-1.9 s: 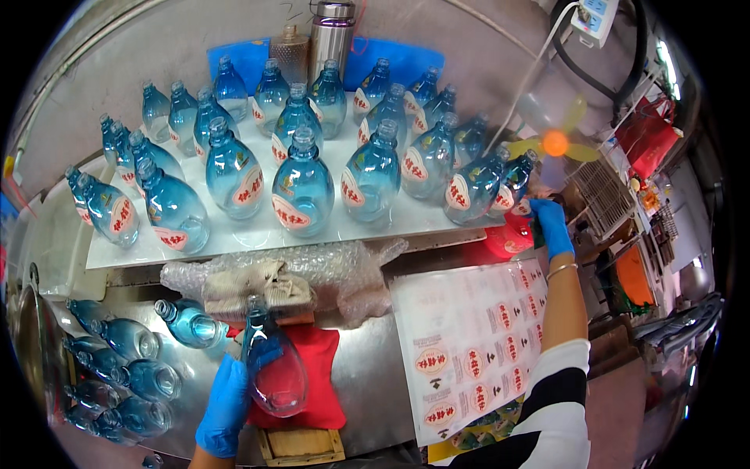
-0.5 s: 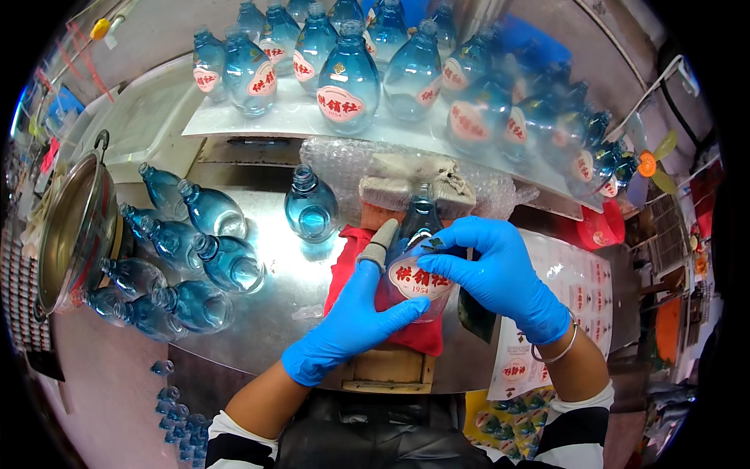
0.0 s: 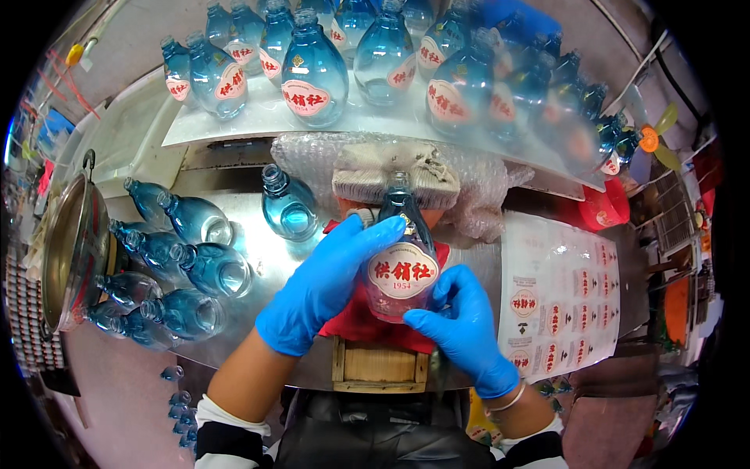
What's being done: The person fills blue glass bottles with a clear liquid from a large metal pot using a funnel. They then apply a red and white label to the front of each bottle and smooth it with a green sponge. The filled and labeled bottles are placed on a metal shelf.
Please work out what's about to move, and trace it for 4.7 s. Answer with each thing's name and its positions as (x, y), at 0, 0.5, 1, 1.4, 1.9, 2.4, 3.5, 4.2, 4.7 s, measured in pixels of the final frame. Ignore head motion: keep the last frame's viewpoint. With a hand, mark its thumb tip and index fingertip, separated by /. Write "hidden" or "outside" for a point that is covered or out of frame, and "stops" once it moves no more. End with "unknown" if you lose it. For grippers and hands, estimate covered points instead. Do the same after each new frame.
blue glass bottle: (401, 256) (397, 255) (392, 254) (391, 254) (391, 249) (387, 250) (442, 279) (442, 279) (402, 256)
green scraper pad: (438, 368) (429, 364) (424, 362) (426, 363) (441, 342) (441, 323) hidden hidden (539, 375)
red and white label: (403, 271) (400, 269) (396, 266) (395, 266) (393, 261) (384, 269) hidden hidden hidden
red and white label: (582, 351) (582, 351) (582, 351) (582, 351) (582, 351) (582, 351) (582, 351) (586, 359) (529, 340)
left hand: (393, 225)/(401, 217) (403, 218)/(413, 221) (400, 209)/(413, 213) (401, 208)/(411, 216) (399, 197)/(411, 211) (395, 239)/(393, 215) (396, 331)/(419, 308) (311, 301)/(326, 287) (406, 315)/(360, 216)
right hand: (404, 313)/(437, 296) (401, 305)/(433, 296) (398, 296)/(429, 294) (399, 301)/(427, 296) (405, 296)/(432, 283) (390, 268)/(392, 233) (492, 363)/(490, 362) (576, 361)/(566, 364) (528, 336)/(532, 324)

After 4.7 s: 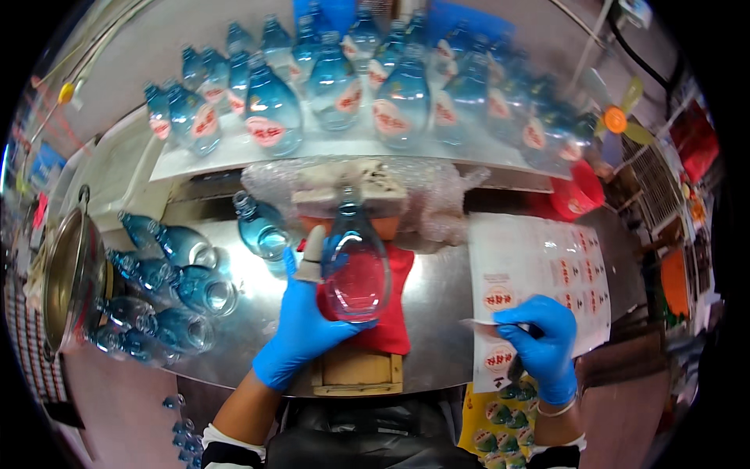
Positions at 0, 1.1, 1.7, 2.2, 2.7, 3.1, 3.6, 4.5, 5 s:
green scraper pad: (516, 367) (431, 298) (406, 352) (418, 347) (396, 335) hidden hidden (596, 326) (604, 325)
red and white label: (483, 327) (351, 278) (353, 276) (355, 274) (352, 290) (444, 397) hidden hidden hidden
left hand: (373, 319)/(321, 231) (350, 286)/(339, 235) (358, 221)/(373, 232) (332, 220)/(358, 215) (348, 299)/(340, 270) (422, 395)/(426, 349) (435, 386)/(443, 358) (317, 337)/(332, 315) (311, 314)/(277, 264)
right hand: (499, 329)/(501, 316) (391, 219)/(395, 208) (372, 299)/(395, 291) (381, 293)/(393, 279) (360, 288)/(359, 275) (430, 408)/(427, 398) (500, 337)/(500, 336) (591, 299)/(604, 307) (602, 302)/(605, 311)

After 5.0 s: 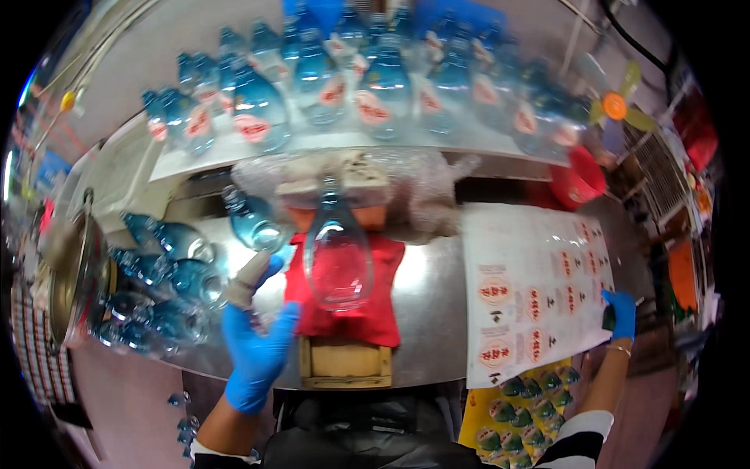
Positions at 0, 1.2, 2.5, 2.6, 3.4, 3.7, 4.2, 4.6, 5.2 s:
green scraper pad: (608, 318) (618, 230) (402, 292) (402, 292) (391, 326) (400, 332) (402, 329) (414, 326) (404, 301)
red and white label: (605, 295) (606, 188) (335, 268) (335, 268) (339, 258) stops
left hand: (295, 305)/(261, 256) (313, 321)/(245, 239) (339, 290)/(311, 227) (341, 290)/(310, 227) (318, 227)/(335, 220) (321, 263)/(319, 230) (324, 283)/(314, 228) (327, 288)/(316, 226) (331, 292)/(314, 227)
right hand: (605, 293)/(608, 303) (616, 187)/(613, 186) (344, 242)/(344, 232) (343, 241)/(343, 231) (357, 272)/(378, 273) (359, 277)/(379, 272) (359, 280)/(378, 272) (390, 259)/(388, 267) (410, 295)/(414, 290)

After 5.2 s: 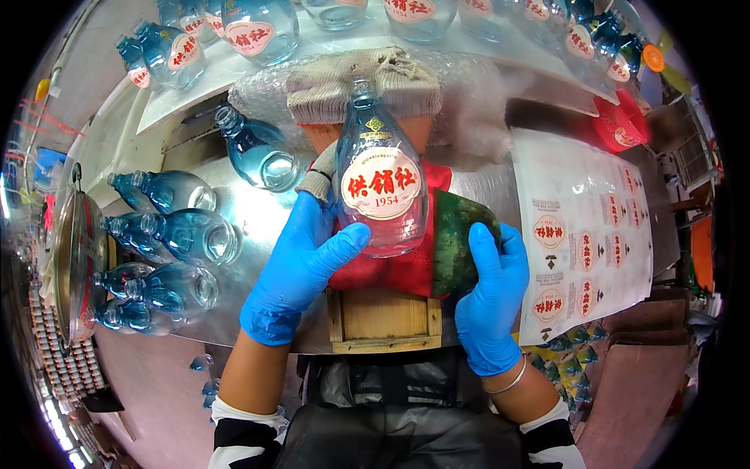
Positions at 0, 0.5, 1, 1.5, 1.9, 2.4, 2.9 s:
green scraper pad: (461, 240) (394, 290) (393, 299) (459, 237) (454, 253) (416, 267) (422, 253)
red and white label: (381, 184) (391, 184) (385, 187) (379, 195) (373, 200) (381, 205) (381, 202)
left hand: (373, 230)/(342, 147) (390, 259)/(318, 155) (388, 255)/(330, 170) (366, 272)/(357, 216) (323, 206)/(322, 169) (369, 120)/(387, 138) (379, 118)/(391, 142)
right hand: (469, 233)/(472, 227) (409, 324)/(372, 319) (413, 323)/(381, 317) (471, 263)/(460, 265) (470, 273)/(459, 284) (443, 289)/(410, 291) (453, 272)/(415, 272)

